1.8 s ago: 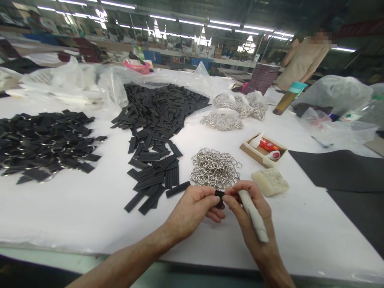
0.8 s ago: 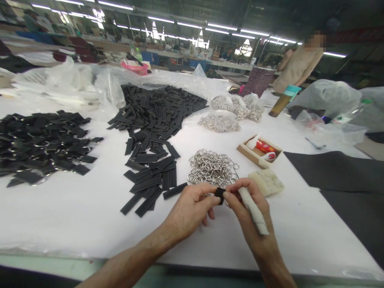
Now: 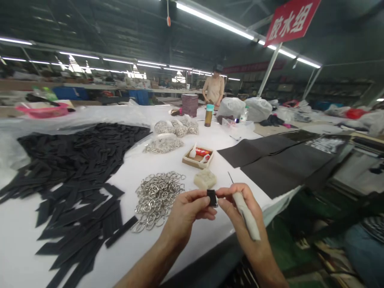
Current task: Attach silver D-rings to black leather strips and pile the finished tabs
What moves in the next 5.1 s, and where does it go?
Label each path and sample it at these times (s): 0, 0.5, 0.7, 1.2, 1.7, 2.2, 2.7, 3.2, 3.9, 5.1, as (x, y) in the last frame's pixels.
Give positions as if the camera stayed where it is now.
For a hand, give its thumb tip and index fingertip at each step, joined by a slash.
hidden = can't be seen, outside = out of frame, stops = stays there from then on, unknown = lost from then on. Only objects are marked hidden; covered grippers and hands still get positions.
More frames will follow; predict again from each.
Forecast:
white-handled awl: (245, 214) (248, 213) (248, 214) (247, 216) (237, 213) (231, 218) (244, 207) (230, 222) (233, 223) (248, 202)
black leather tab with D-ring: (212, 198) (219, 194) (219, 195) (218, 199) (215, 197) (210, 196) (215, 202) (211, 200) (211, 200) (222, 199)
left hand: (214, 199)/(216, 198) (224, 197)/(222, 196) (222, 198)/(222, 197) (220, 200)/(226, 203) (214, 199)/(222, 200) (209, 200)/(216, 204) (211, 203)/(219, 211) (211, 200)/(216, 208) (212, 201)/(217, 209) (224, 207)/(230, 203)
right hand: (223, 198)/(227, 195) (226, 198)/(231, 195) (226, 198)/(231, 196) (223, 199)/(230, 198) (219, 196)/(226, 198) (214, 200)/(220, 201) (219, 199)/(226, 198) (215, 202)/(219, 205) (216, 203)/(221, 208) (227, 196)/(235, 194)

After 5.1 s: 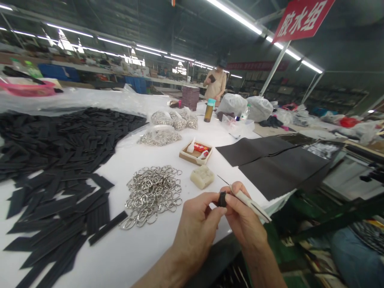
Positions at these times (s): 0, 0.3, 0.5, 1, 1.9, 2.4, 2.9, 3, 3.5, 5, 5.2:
white-handled awl: (251, 205) (248, 203) (246, 210) (224, 230) (186, 231) (161, 240) (172, 236) (176, 237) (175, 240) (176, 210) (179, 205)
black leather tab with D-ring: (222, 199) (220, 199) (213, 198) (175, 214) (145, 238) (117, 259) outside hidden hidden hidden hidden
black leather strip: (109, 227) (109, 227) (109, 227) (109, 227) (109, 227) (109, 227) (109, 227) (109, 227) (116, 227) (134, 215) (132, 217)
left hand: (225, 208)/(230, 204) (221, 207)/(228, 203) (215, 203)/(221, 206) (175, 211)/(178, 217) (147, 232)/(155, 226) (116, 256)/(124, 268) outside outside (107, 235)/(113, 237) (139, 213)/(145, 224) (137, 215)/(144, 224)
right hand: (229, 197)/(237, 195) (225, 198)/(234, 196) (220, 198)/(230, 198) (198, 209)/(207, 212) (153, 228)/(158, 223) (123, 245)/(131, 239) (144, 239)/(159, 235) (148, 232)/(161, 232) (155, 228)/(160, 233) (155, 201)/(160, 200) (157, 196)/(163, 194)

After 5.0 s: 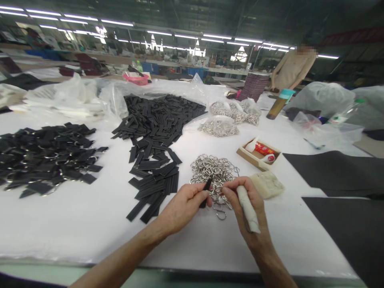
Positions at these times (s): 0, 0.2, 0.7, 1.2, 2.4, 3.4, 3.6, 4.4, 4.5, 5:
white-handled awl: (248, 208) (253, 205) (246, 204) (244, 201) (221, 242) (229, 208) (230, 208) (227, 204) stops
silver D-ring: (221, 190) (222, 190) (213, 191) (214, 191) (203, 197) (207, 190) (207, 189) (203, 197) stops
left hand: (209, 193)/(212, 205) (207, 194)/(212, 205) (200, 191)/(209, 193) (203, 194)/(211, 193) (206, 192)/(200, 190) (208, 192)/(208, 194) (206, 192)/(209, 196) (204, 192)/(206, 200) (204, 192)/(203, 203) (205, 193)/(211, 192)
right hand: (225, 188)/(229, 190) (228, 185)/(232, 185) (222, 184)/(227, 187) (222, 186)/(228, 192) (213, 210)/(205, 217) (210, 192)/(216, 194) (209, 192)/(215, 193) (208, 188)/(214, 190) stops

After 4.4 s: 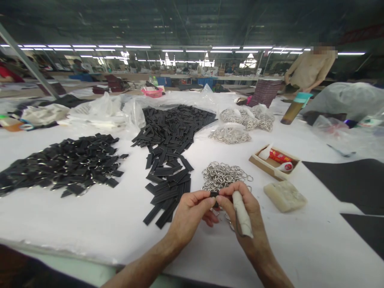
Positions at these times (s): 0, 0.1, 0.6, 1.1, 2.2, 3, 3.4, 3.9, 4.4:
white-handled awl: (241, 213) (243, 212) (242, 211) (266, 215) (318, 228) (267, 222) (263, 224) (309, 224) (359, 205)
black leather strip: (214, 196) (215, 197) (215, 195) (212, 199) (219, 202) (236, 199) (236, 200) (234, 202) (247, 201)
silver D-ring: (216, 204) (217, 205) (219, 204) (218, 206) (224, 207) (240, 207) (239, 208) (240, 207) (254, 206)
left hand: (217, 200)/(219, 208) (217, 200)/(216, 211) (218, 201)/(223, 199) (216, 199)/(218, 201) (224, 200)/(225, 204) (239, 202)/(246, 203) (240, 202)/(244, 204) (240, 202)/(241, 207) (255, 201)/(251, 204)
right hand: (220, 196)/(227, 198) (221, 196)/(228, 199) (221, 195)/(227, 199) (234, 201)/(240, 207) (279, 202)/(279, 199) (246, 200)/(248, 202) (244, 201)/(247, 204) (276, 207)/(273, 199) (314, 183)/(321, 195)

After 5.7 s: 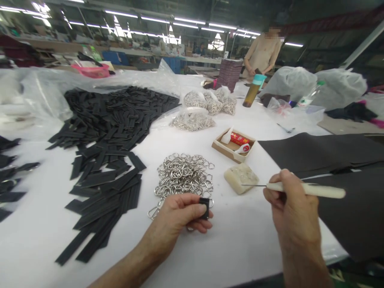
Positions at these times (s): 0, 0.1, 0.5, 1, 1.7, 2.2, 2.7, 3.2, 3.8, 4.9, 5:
white-handled awl: (302, 189) (290, 191) (259, 192) (250, 190) (269, 197) (264, 228) (244, 244) (224, 259) (194, 266) (194, 246) (192, 249)
black leather strip: (204, 208) (205, 209) (204, 207) (204, 210) (199, 209) (193, 212) outside hidden hidden hidden hidden
silver D-ring: (211, 204) (211, 204) (210, 204) (210, 206) (207, 206) (202, 212) hidden hidden hidden hidden hidden
black leather strip: (94, 240) (94, 240) (94, 240) (94, 240) (94, 240) (94, 240) (94, 240) (105, 235) (122, 228) (175, 230) (175, 227)
left hand: (209, 206)/(211, 212) (208, 207)/(212, 211) (208, 209)/(212, 210) (209, 209)/(212, 215) (205, 208)/(206, 215) (199, 210)/(202, 214) (14, 197)/(14, 182) (99, 243)/(105, 240) (117, 227)/(125, 230) (177, 229)/(187, 216) (176, 228)/(184, 201)
right hand: (278, 172)/(273, 186) (270, 174)/(265, 188) (241, 178)/(237, 191) (232, 179)/(233, 196) (247, 178)/(242, 188) (227, 206)/(233, 199) unknown

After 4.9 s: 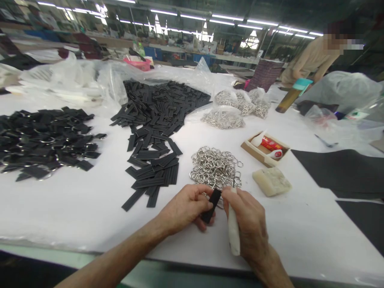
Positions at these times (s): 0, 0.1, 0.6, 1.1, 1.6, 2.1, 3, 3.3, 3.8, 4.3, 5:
white-handled awl: (233, 220) (232, 221) (232, 226) (223, 239) (233, 245) (240, 220) (238, 216) (240, 217) (240, 212) (239, 209) (239, 209)
black leather strip: (211, 206) (211, 204) (211, 204) (207, 193) (209, 192) (211, 187) (212, 187) (213, 188) (212, 188) (210, 188) (209, 187)
silver D-ring: (221, 193) (219, 190) (214, 193) (207, 189) (209, 198) (215, 193) (212, 199) (212, 201) (214, 199) (211, 198) (211, 197)
left hand: (215, 205)/(221, 198) (214, 204)/(217, 185) (214, 203)/(218, 182) (213, 192)/(214, 190) (213, 191)/(208, 195) (219, 197)/(223, 195) (214, 191)/(219, 198) (216, 193)/(222, 200) (218, 195)/(224, 197) (216, 194)/(221, 200) (214, 191)/(215, 196)
right hand: (227, 201)/(220, 201) (227, 201)/(219, 200) (226, 204)/(218, 201) (218, 213)/(210, 218) (218, 208)/(215, 214) (221, 194)/(224, 195) (219, 193)/(221, 193) (219, 193)/(223, 191) (219, 192)/(223, 191) stops

